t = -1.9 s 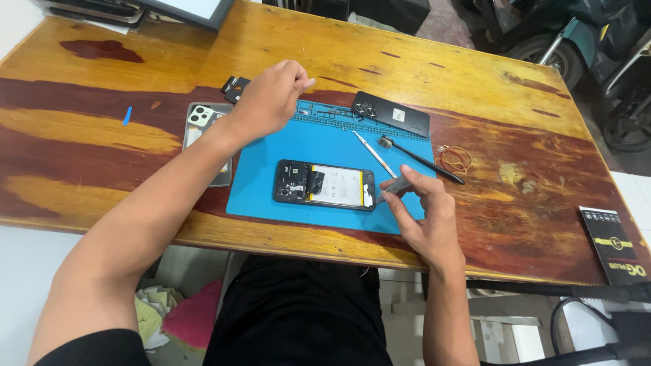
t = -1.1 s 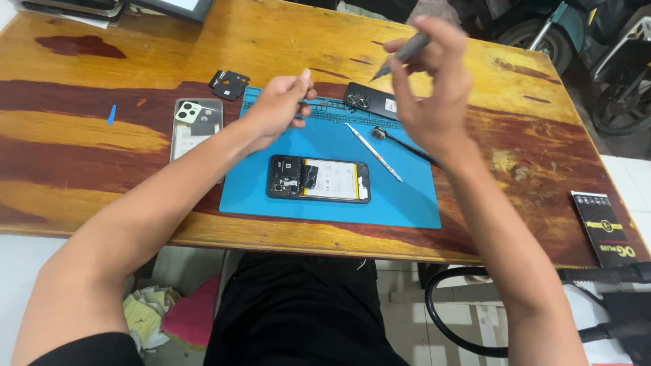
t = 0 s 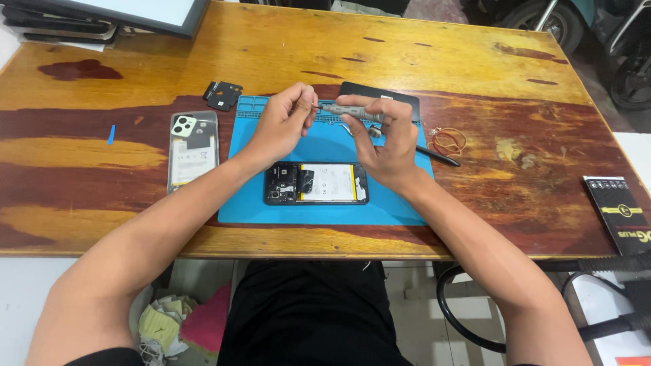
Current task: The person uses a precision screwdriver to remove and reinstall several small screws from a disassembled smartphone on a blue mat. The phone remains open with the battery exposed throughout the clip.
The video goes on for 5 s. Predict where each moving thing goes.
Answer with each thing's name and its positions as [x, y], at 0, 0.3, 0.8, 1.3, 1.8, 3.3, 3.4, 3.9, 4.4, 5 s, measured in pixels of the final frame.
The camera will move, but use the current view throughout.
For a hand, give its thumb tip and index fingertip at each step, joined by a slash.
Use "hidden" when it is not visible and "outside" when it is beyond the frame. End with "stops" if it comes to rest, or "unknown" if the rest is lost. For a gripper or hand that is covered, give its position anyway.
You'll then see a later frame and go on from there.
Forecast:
gray precision screwdriver: [354, 112] [352, 110] [356, 109] [360, 107] [368, 99] [368, 106] [368, 107] [366, 111] [347, 123] [348, 130]
left hand: [313, 90]/[316, 109] [315, 94]/[317, 112] [315, 94]/[317, 115] [320, 99]/[319, 119] [329, 111]/[328, 124] [329, 124]/[325, 122] [329, 123]/[326, 121] [331, 131]/[326, 126] [347, 164]/[346, 155] [349, 173]/[352, 170]
right hand: [345, 116]/[371, 106] [347, 114]/[373, 106] [347, 114]/[372, 103] [350, 112]/[373, 99] [358, 101]/[378, 78] [358, 107]/[379, 88] [359, 107]/[378, 88] [352, 115]/[374, 88] [342, 133]/[344, 99] [339, 139]/[344, 105]

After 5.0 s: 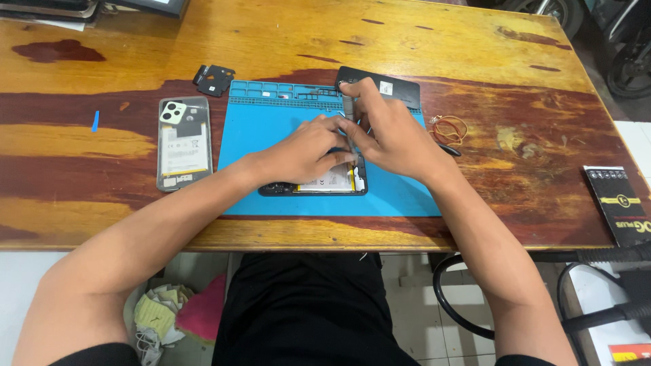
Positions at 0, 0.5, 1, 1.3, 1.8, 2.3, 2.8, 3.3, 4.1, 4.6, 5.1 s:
gray precision screwdriver: [349, 116] [353, 120] [361, 130] [366, 131] [371, 139] [367, 141] [362, 150] stops
left hand: [349, 161]/[352, 158] [352, 162]/[351, 157] [354, 168]/[356, 164] [350, 168]/[354, 160] [347, 164]/[351, 160] [347, 161]/[352, 154] [346, 158]/[349, 153] [349, 157]/[350, 140] [311, 106]/[314, 95] [306, 111]/[309, 103] [316, 119]/[320, 113]
right hand: [340, 125]/[345, 89] [344, 128]/[357, 100] [354, 140]/[376, 119] [354, 136]/[373, 120] [360, 155]/[364, 138] [349, 139]/[355, 126] [350, 114]/[357, 138] [342, 120]/[349, 133] [343, 119]/[358, 132] [338, 120]/[365, 139] [345, 115]/[370, 133]

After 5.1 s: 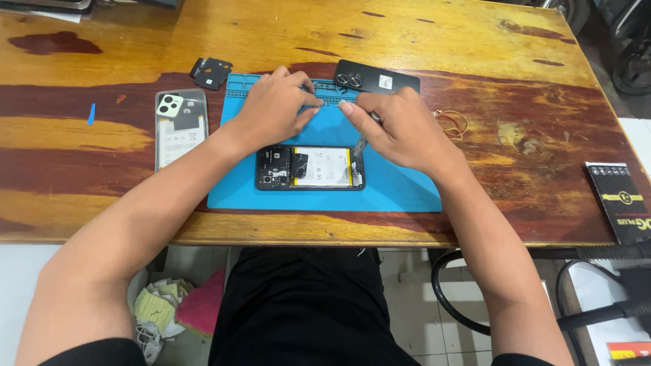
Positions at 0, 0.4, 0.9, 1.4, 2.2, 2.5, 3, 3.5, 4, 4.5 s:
gray precision screwdriver: [361, 144] [361, 143] [369, 129] [373, 103] [370, 106] [377, 107] [378, 116] [361, 93] [293, 115] [254, 112]
left hand: [315, 112]/[320, 106] [324, 102]/[317, 101] [316, 84]/[316, 83] [324, 79]/[323, 106] [333, 94]/[327, 113] [343, 113]/[335, 123] [348, 154]/[347, 140] [326, 133]/[320, 126] [283, 157]/[281, 148] [255, 144]/[256, 127]
right hand: [344, 107]/[370, 126] [343, 109]/[370, 126] [342, 123]/[364, 126] [358, 90]/[366, 91] [355, 88]/[367, 96] [362, 82]/[378, 98] [366, 87]/[385, 105] [350, 89]/[389, 63] [294, 114]/[294, 81] [262, 114]/[247, 78]

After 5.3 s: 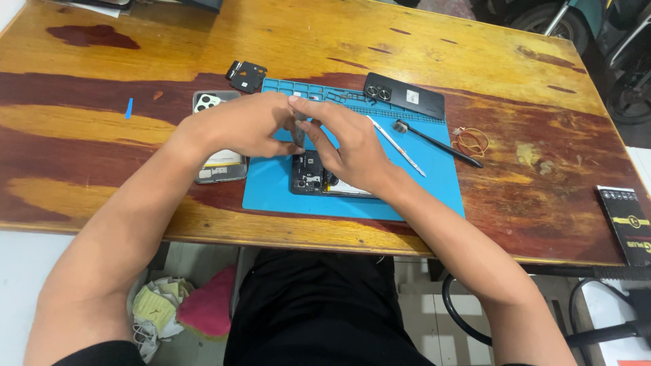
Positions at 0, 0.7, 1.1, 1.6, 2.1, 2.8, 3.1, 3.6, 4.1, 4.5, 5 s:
gray precision screwdriver: [299, 126] [313, 125] [314, 125] [315, 125] [318, 124] [322, 122] [342, 98] [450, 39] [437, 46] [436, 45] [402, 59]
left hand: [296, 152]/[302, 137] [310, 152]/[325, 121] [311, 151]/[322, 122] [292, 131]/[304, 126] [295, 133]/[301, 124] [295, 132]/[302, 122] [307, 135]/[311, 123] [356, 113]/[359, 105] [364, 114]/[361, 110] [364, 90]/[355, 96] [351, 57]/[357, 74]
right hand: [303, 126]/[293, 98] [316, 120]/[309, 91] [317, 120]/[307, 92] [318, 125]/[308, 105] [326, 123]/[320, 110] [323, 131]/[319, 107] [348, 99]/[358, 68] [465, 26]/[494, 7] [465, 30]/[472, 25] [463, 31]/[484, 22] [405, 64]/[436, 42]

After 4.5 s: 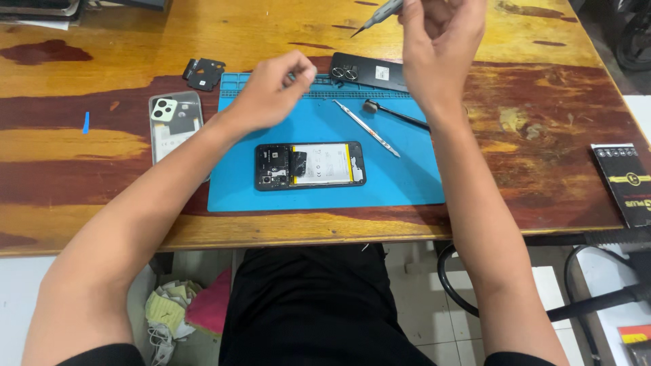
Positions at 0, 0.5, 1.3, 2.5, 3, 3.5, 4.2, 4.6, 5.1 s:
gray precision screwdriver: [384, 12] [341, 33] [341, 37] stops
left hand: [319, 72]/[312, 80] [299, 38]/[309, 56] [305, 47]/[312, 67] [299, 42]/[305, 63] [299, 42]/[305, 63] [298, 42]/[305, 63] [297, 42]/[306, 58] [298, 42]/[305, 63] [310, 51]/[313, 71]
right hand: outside [348, 39]/[370, 9] [345, 41]/[363, 9] [348, 38]/[368, 14] [347, 39]/[366, 15] [344, 42]/[364, 21] [344, 42]/[363, 19] [343, 41]/[361, 20] [348, 39]/[368, 9]

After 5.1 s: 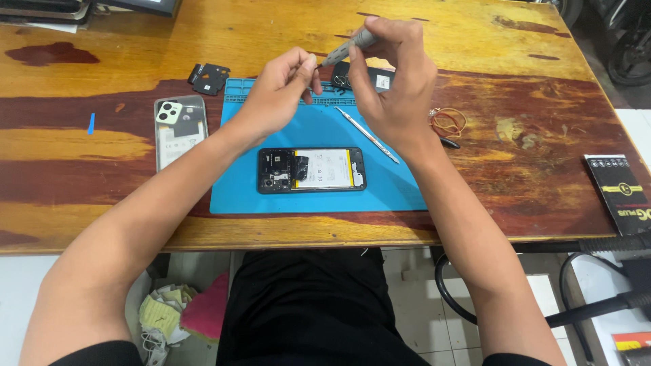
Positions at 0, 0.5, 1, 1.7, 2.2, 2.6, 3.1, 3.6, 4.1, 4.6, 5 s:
gray precision screwdriver: [348, 48] [353, 58] [331, 75] [290, 114] [285, 124] [282, 138] [283, 142] [283, 144] [286, 136] [283, 139] [344, 55]
left hand: [314, 60]/[317, 78] [319, 107]/[327, 92] [305, 122]/[304, 113] [284, 162]/[283, 157] [286, 164]/[284, 158] [281, 164]/[276, 155] [262, 123]/[264, 115] [263, 121]/[263, 112] [263, 123]/[263, 112] [266, 124]/[265, 113] [273, 135]/[272, 121]
right hand: [352, 48]/[373, 21] [356, 49]/[367, 17] [332, 63]/[348, 32] [284, 122]/[291, 79] [279, 131]/[280, 98] [285, 137]/[279, 117] [291, 144]/[294, 133] [289, 150]/[289, 135] [284, 143]/[298, 123] [285, 149]/[287, 127] [342, 62]/[347, 26]

